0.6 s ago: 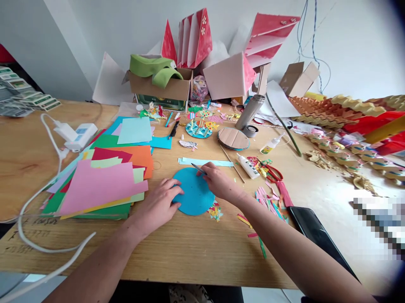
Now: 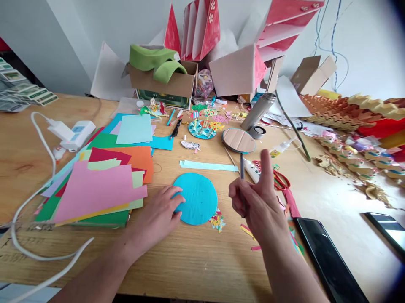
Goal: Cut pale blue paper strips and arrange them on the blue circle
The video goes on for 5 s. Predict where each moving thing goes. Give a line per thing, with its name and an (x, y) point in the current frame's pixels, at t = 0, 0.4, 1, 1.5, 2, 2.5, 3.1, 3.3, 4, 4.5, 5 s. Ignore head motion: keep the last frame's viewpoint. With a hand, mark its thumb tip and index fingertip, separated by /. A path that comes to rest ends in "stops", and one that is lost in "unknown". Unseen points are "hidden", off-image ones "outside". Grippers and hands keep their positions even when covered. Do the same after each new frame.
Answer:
gray pen with black tip: (242, 171) (256, 186) (255, 193) (255, 191) (225, 190) (219, 191) (221, 191) (226, 190) (234, 187) stops
left hand: (177, 209)/(184, 205) (175, 209)/(185, 206) (181, 219)/(185, 204) (183, 218)/(186, 204) (182, 217)/(185, 205) stops
right hand: (243, 181)/(258, 153) (257, 195)/(257, 172) (246, 183)/(244, 175) (237, 184)/(231, 176) (210, 187)/(211, 188) (205, 189)/(206, 190) (207, 189)/(208, 190) (213, 186)/(213, 188) (220, 181)/(221, 184) stops

